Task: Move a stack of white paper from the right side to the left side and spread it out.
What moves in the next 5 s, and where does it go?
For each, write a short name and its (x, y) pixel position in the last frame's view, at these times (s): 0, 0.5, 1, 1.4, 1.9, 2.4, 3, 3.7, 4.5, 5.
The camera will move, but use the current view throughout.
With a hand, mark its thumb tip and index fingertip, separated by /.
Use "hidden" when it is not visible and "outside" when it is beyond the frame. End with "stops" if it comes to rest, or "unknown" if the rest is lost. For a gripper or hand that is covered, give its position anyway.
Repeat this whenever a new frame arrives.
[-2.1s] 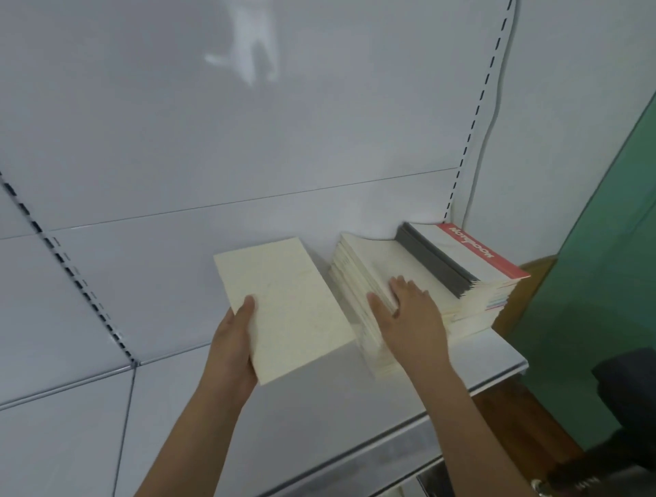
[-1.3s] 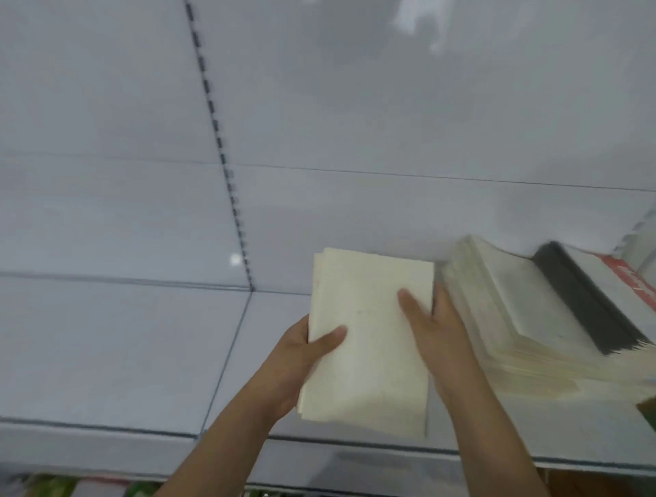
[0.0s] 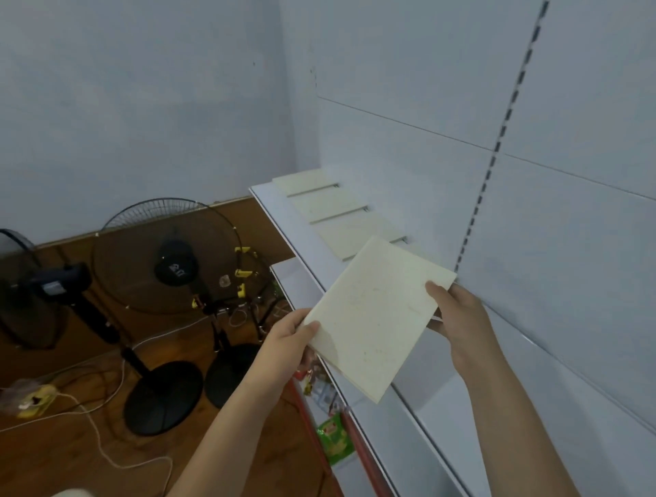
cream notebooks with faint speckles: (377, 316) (314, 230) (293, 180) (300, 180) stops
left hand: (314, 320)/(328, 314) (267, 231)/(274, 227) (259, 171)/(264, 169) (274, 185)/(280, 179) (275, 185)/(276, 181) (331, 187)/(345, 178) (472, 446)/(534, 428) unknown
right hand: (428, 285)/(419, 281) (352, 210)/(346, 207) (322, 172)/(320, 171) (316, 173)/(322, 181) (313, 165)/(321, 177) (356, 145)/(365, 149) (655, 354)/outside unknown

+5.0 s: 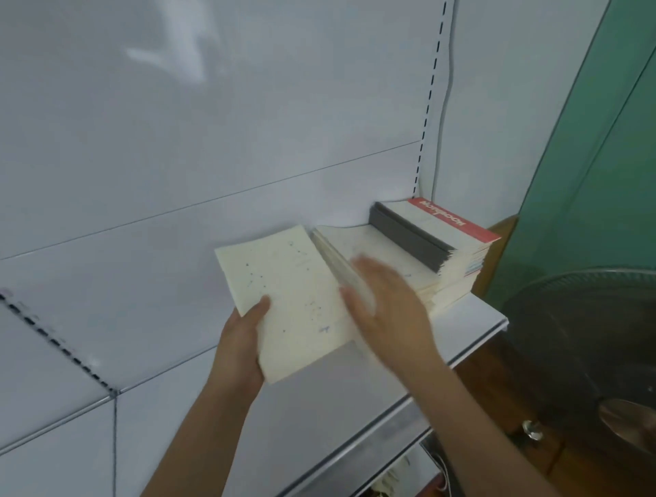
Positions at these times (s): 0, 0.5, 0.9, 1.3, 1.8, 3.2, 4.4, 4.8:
cream notebooks with blue constellations: (287, 300) (281, 316) (258, 336) (217, 383) outside hidden hidden hidden
left hand: (270, 298)/(273, 285) (230, 304)/(265, 298) (218, 336)/(230, 326) (149, 393)/(180, 382) outside unknown
right hand: (344, 283)/(354, 256) (300, 324)/(302, 301) (290, 307)/(296, 279) (209, 307)/(206, 313) outside unknown

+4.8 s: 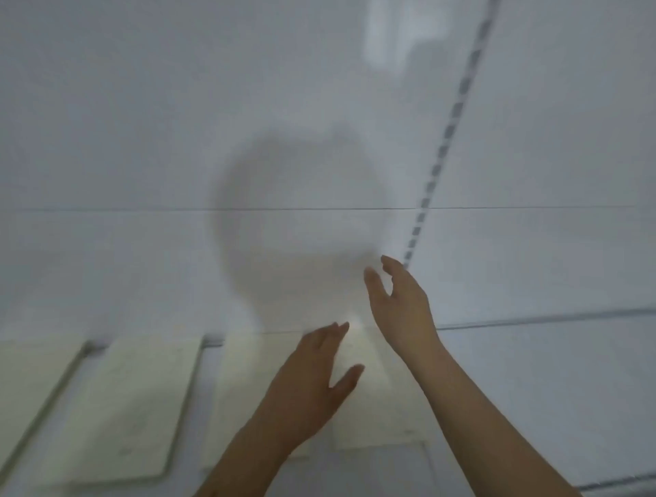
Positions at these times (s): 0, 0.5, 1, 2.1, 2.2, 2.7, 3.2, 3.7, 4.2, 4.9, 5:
left hand: (362, 359)/(349, 310) outside outside outside outside outside outside outside outside outside outside
right hand: (368, 264)/(382, 250) outside outside outside outside outside outside outside outside outside outside

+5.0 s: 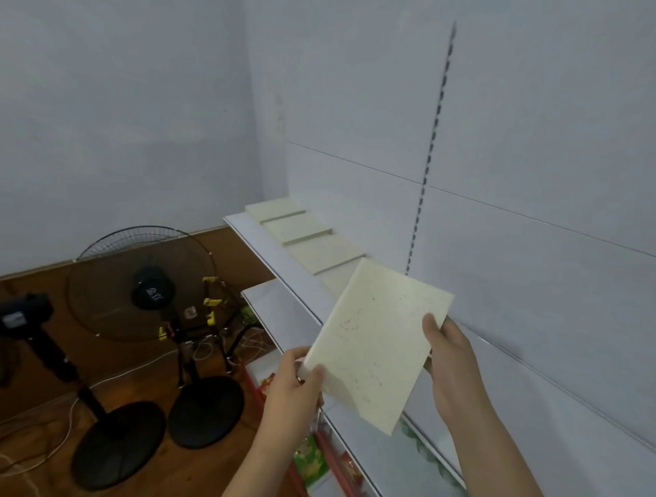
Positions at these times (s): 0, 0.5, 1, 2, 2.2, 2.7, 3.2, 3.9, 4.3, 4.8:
cream notebooks with red constellations: (379, 343) (329, 267) (327, 247) (323, 250) stops
left hand: (318, 361)/(321, 350) (290, 267)/(289, 259) (304, 245)/(300, 233) (357, 248)/(372, 232) (401, 288)/(427, 271) outside unknown
right hand: (424, 314)/(412, 308) (359, 258)/(355, 249) (347, 236)/(358, 245) (387, 215)/(415, 221) (447, 239)/(493, 249) outside unknown

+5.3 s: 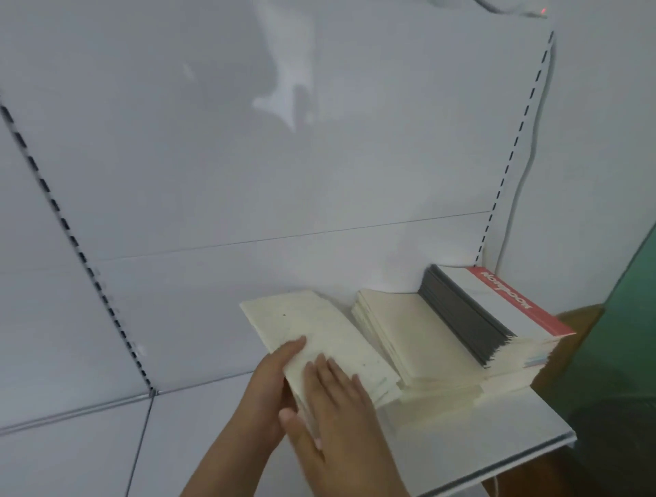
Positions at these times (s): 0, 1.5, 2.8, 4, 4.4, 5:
cream notebooks with dark constellations: (318, 348) outside outside hidden hidden hidden
left hand: (306, 337)/(325, 337) outside outside outside outside (333, 486)/(340, 415)
right hand: (300, 387)/(303, 388) outside outside outside outside (395, 342)/(444, 309)

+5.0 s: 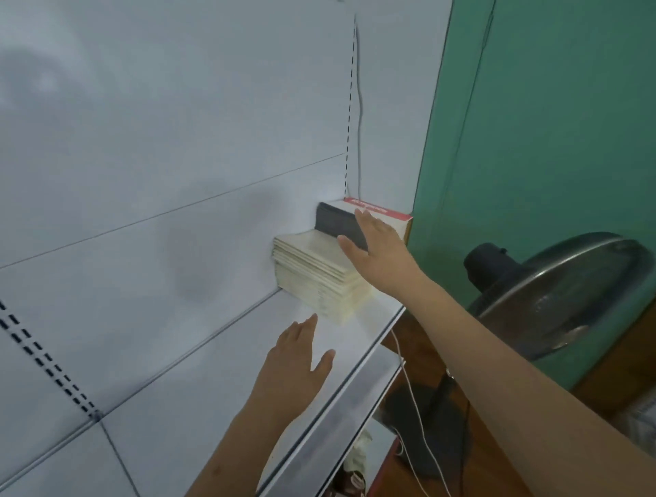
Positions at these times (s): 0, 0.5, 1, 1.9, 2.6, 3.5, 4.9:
cream notebooks with pale print: (320, 249) (329, 246) (266, 304) (223, 367) hidden hidden hidden
left hand: (333, 346)/(314, 311) (301, 263)/(304, 267) (242, 300)/(239, 296) (227, 365)/(210, 362) unknown
right hand: (340, 237)/(357, 210) (328, 260)/(321, 261) (331, 258)/(330, 247) (271, 322)/(249, 316) unknown

